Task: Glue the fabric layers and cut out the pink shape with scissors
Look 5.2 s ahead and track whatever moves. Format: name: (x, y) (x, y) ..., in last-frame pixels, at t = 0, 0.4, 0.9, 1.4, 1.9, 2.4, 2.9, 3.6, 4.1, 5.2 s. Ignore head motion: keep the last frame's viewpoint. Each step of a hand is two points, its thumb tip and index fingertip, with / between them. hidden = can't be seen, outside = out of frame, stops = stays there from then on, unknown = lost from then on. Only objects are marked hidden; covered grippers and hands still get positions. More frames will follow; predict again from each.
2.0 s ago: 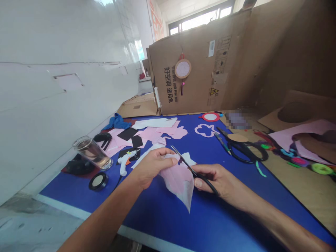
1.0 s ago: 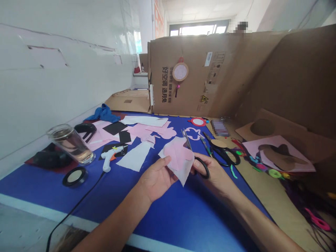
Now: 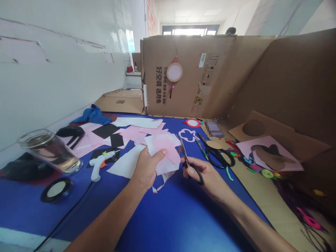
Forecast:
black-handled scissors: (188, 163) (187, 164) (188, 168) (190, 168) (189, 169) (189, 172) (189, 174) (188, 176) stops
pink and white layered fabric piece: (164, 150) (162, 150) (161, 151) (161, 153) (161, 156) (160, 157) stops
left hand: (171, 149)/(166, 143) (168, 148)/(164, 143) (167, 150)/(163, 144) (166, 151)/(164, 146) (166, 155)/(164, 150) (164, 156)/(163, 153) (163, 156)/(163, 153) (164, 157)/(163, 155) (163, 155)/(160, 156) (162, 157)/(160, 156)
right hand: (185, 169)/(178, 163) (183, 172)/(177, 166) (186, 174)/(177, 169) (188, 174)/(178, 170) (188, 177)/(179, 173) (187, 180)/(179, 176) (186, 184)/(178, 178) (186, 186)/(178, 181) stops

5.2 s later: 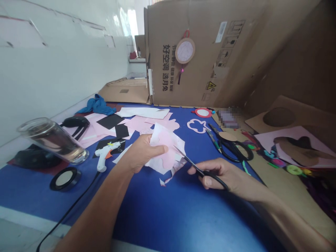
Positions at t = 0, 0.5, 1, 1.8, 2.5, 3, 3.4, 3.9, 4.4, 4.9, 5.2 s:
right hand: (198, 181)/(188, 177) (197, 181)/(186, 176) (198, 180)/(186, 176) (197, 178)/(186, 174) (198, 173)/(185, 173) (201, 177)/(186, 173) (198, 178)/(185, 173) (199, 178)/(185, 173) (199, 179)/(185, 173) (199, 179)/(184, 172) (206, 180)/(185, 172)

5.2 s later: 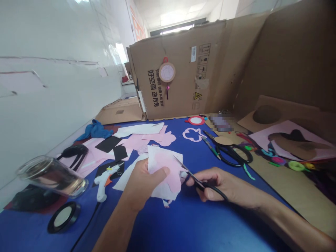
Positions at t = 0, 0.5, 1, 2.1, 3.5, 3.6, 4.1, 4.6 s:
pink and white layered fabric piece: (166, 172) (166, 173) (166, 173) (168, 173) (170, 174) (170, 174) (170, 176) (169, 180)
left hand: (170, 168)/(170, 168) (171, 168)/(171, 166) (172, 168)/(171, 167) (174, 166)/(171, 167) stops

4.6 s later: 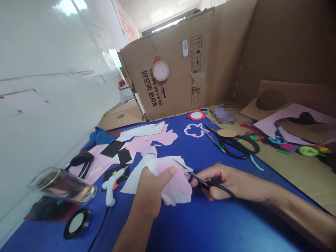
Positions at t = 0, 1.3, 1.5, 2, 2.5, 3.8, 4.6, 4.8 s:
right hand: (211, 197)/(191, 192) (208, 199)/(193, 194) (206, 198)/(191, 193) (204, 198)/(190, 194) (202, 196)/(189, 193) (204, 195)/(196, 201) (198, 194)/(204, 200) (198, 193)/(203, 201)

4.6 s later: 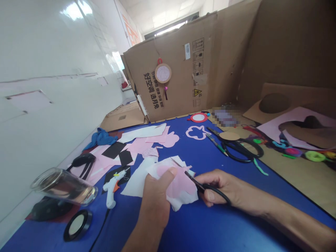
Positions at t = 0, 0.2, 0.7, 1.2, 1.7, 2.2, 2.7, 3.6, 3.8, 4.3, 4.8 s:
pink and white layered fabric piece: (176, 182) (177, 182) (176, 180) (179, 188) (180, 187) stops
left hand: (177, 166)/(176, 166) (177, 165)/(174, 166) (173, 164)/(170, 158) (176, 165)/(171, 168) (177, 165)/(172, 169) (174, 166)/(171, 169) (176, 167)/(171, 168) (179, 169)/(173, 169) stops
right hand: (200, 199)/(206, 205) (200, 198)/(205, 206) (201, 195)/(207, 203) (202, 201)/(201, 207) (203, 201)/(192, 205) (200, 200)/(192, 206) (200, 200)/(198, 205) (198, 198)/(196, 205) (196, 197)/(197, 206) (196, 197)/(197, 206) (194, 196)/(200, 206)

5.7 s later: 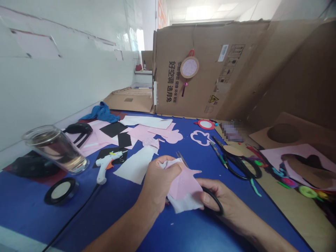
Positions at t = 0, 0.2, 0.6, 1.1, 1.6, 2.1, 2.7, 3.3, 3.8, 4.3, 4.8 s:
black-handled scissors: (205, 191) (204, 191) (204, 190) (202, 187) (199, 189) (199, 189) (207, 170) (214, 166) (212, 163) (210, 165) (202, 167)
pink and white layered fabric piece: (183, 185) (183, 186) (182, 185) (181, 185) (178, 186) (177, 186) (179, 193) (182, 197) (182, 195) (179, 186) (169, 175)
left hand: (184, 165)/(177, 164) (184, 166)/(178, 164) (185, 167)/(178, 165) (185, 167)/(177, 165) (186, 167)/(178, 166) (185, 167)/(177, 166) (191, 176)/(183, 172) (196, 181)/(188, 173) (194, 179)/(186, 170) (188, 171)/(182, 159) (181, 163)/(178, 153)
right hand: (199, 194)/(196, 206) (199, 195)/(190, 202) (200, 195)/(190, 201) (201, 194)/(197, 206) (204, 198)/(192, 204) (203, 195)/(197, 207) (201, 178)/(195, 168) (211, 175)/(213, 170) (207, 169)/(208, 166) (202, 169)/(201, 160) (196, 174)/(193, 164)

